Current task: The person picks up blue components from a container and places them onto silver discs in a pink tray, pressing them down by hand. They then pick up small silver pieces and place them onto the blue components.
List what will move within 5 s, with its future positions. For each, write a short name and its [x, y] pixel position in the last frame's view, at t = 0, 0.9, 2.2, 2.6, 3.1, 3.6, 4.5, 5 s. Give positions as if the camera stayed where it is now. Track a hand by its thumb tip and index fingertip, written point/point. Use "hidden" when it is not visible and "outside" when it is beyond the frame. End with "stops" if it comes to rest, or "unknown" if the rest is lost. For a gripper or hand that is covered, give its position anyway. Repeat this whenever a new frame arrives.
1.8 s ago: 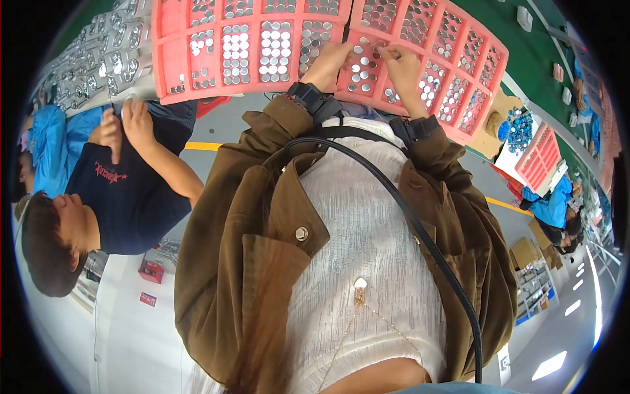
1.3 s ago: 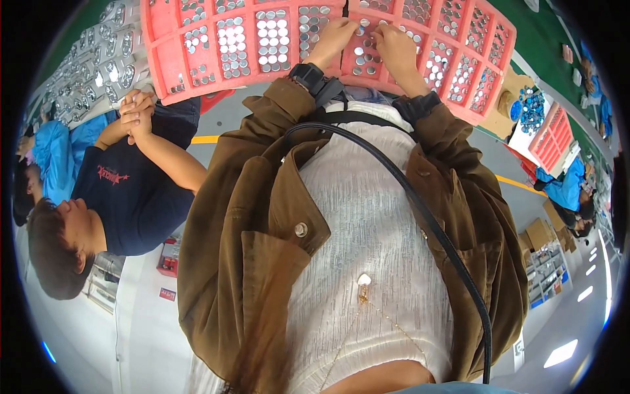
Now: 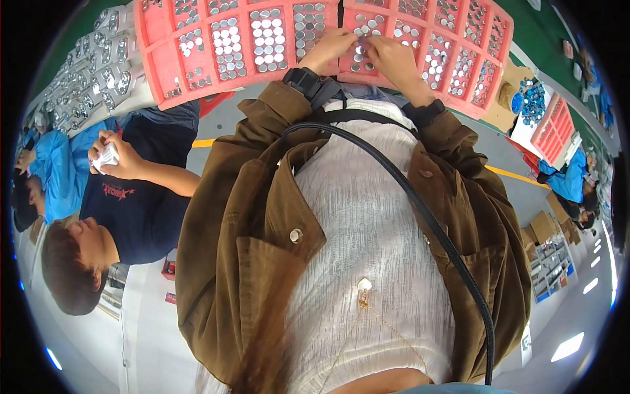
left hand: [355, 35]/[355, 41] [361, 39]/[360, 44] [361, 26]/[357, 32] [353, 13]/[351, 16] [360, 17]/[357, 21] [349, 20]/[348, 22] [441, 121]/[441, 107] [474, 107]/[470, 100]
right hand: [372, 48]/[369, 40] [380, 49]/[378, 43] [377, 38]/[374, 29] [380, 34]/[377, 22] [383, 31]/[385, 24] [379, 29]/[381, 26] [454, 119]/[451, 113] [514, 92]/[515, 89]

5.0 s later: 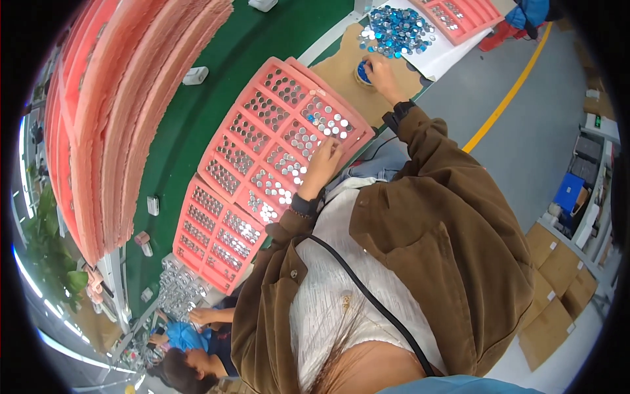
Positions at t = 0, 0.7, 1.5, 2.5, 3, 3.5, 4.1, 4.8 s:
handful of blue-filmed silver discs: hidden hidden [402, 37] [351, 70] [268, 202] [241, 233] [240, 224] hidden
left hand: [338, 146]/[335, 145] [337, 146]/[335, 146] [359, 130]/[357, 133] [317, 104]/[330, 101] [257, 191]/[260, 181] [227, 229]/[235, 224] [232, 222]/[239, 219] [245, 217]/[249, 219]
right hand: [366, 64]/[364, 59] [377, 54]/[378, 45] [399, 40]/[403, 32] [352, 76]/[349, 67] [263, 193]/[257, 186] [230, 218]/[230, 213] [231, 215]/[232, 212] [249, 209]/[252, 209]

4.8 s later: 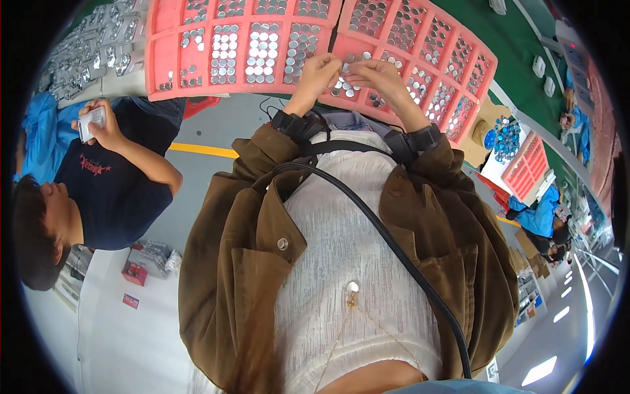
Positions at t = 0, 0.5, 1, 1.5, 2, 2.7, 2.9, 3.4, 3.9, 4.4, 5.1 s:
left hand: [339, 62]/[340, 68] [321, 51]/[323, 61] [326, 43]/[343, 53] [316, 40]/[337, 47] [330, 50]/[334, 63] [342, 63]/[343, 72] [341, 63]/[343, 70] [344, 71]/[341, 75] [348, 76]/[340, 78] [334, 63]/[330, 66] [342, 68]/[337, 71]
right hand: [356, 64]/[349, 64] [355, 56]/[355, 49] [354, 53]/[351, 45] [327, 64]/[330, 56] [338, 61]/[340, 57] [352, 72]/[350, 67] unknown

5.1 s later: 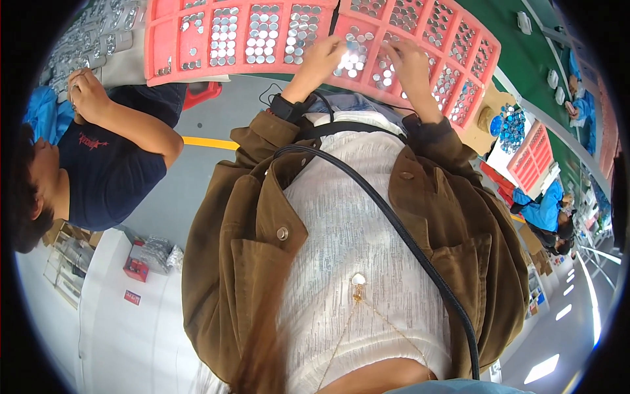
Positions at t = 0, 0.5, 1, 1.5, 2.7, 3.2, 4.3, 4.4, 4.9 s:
handful of blue-filmed silver discs: hidden [327, 47] hidden hidden [319, 67] [317, 59] [319, 58] [318, 61] [310, 62]
left hand: [345, 47]/[340, 51] [329, 25]/[336, 27] [325, 23]/[323, 11] [332, 24]/[341, 37] [334, 52]/[336, 59] [325, 46]/[321, 54] [308, 23]/[335, 28] [309, 25]/[336, 30] [318, 34]/[324, 46]
right hand: [385, 49]/[386, 43] [372, 32]/[363, 28] [338, 50]/[339, 43] [351, 38]/[346, 37] [348, 49]/[347, 47] [375, 28]/[376, 27] [330, 55]/[325, 49] [330, 58]/[327, 53] [339, 52]/[334, 45]

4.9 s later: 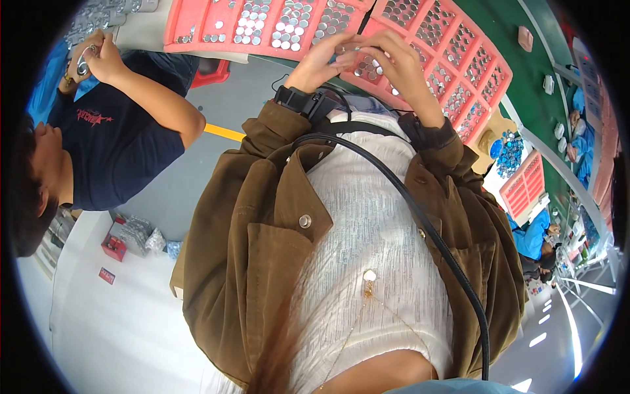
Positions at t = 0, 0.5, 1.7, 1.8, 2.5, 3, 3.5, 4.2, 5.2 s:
handful of blue-filmed silver discs: [337, 57] [345, 57] [345, 76] [346, 75] [349, 68] [351, 63] [348, 61] [361, 62] hidden
left hand: [350, 32]/[353, 45] [359, 32]/[362, 47] [354, 71]/[347, 77] [354, 70]/[346, 77] [352, 63]/[344, 69] [348, 56]/[340, 64] [344, 54]/[338, 62] [356, 55]/[348, 66] [435, 136]/[425, 119]
right hand: [368, 52]/[365, 45] [374, 52]/[373, 43] [365, 78]/[365, 68] [365, 77]/[366, 68] [389, 53]/[392, 51] [379, 54]/[383, 53] [380, 56]/[382, 54] [381, 57]/[381, 53] [435, 133]/[433, 125]

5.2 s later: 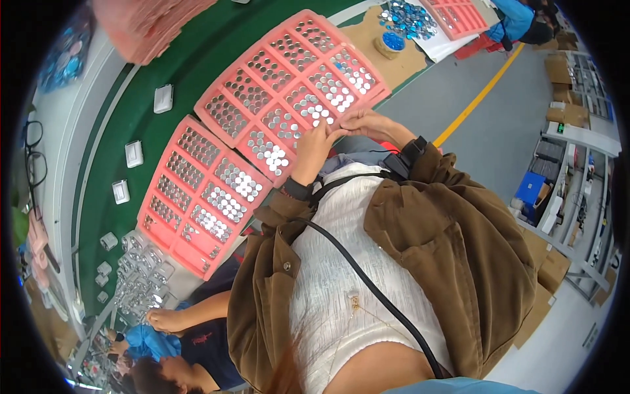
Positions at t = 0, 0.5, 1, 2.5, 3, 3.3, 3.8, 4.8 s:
left hand: [345, 131]/[328, 134] [344, 130]/[330, 137] [344, 121]/[333, 130] [302, 111]/[310, 116] [297, 113]/[307, 122] [299, 118]/[304, 128] [294, 128]/[296, 136] [288, 127]/[291, 136]
right hand: [348, 122]/[341, 121] [394, 41]/[393, 41] [389, 36]/[390, 34] [308, 107]/[311, 115] [305, 108]/[306, 111] [305, 112]/[301, 110] [311, 58]/[309, 54] [308, 25]/[307, 22]

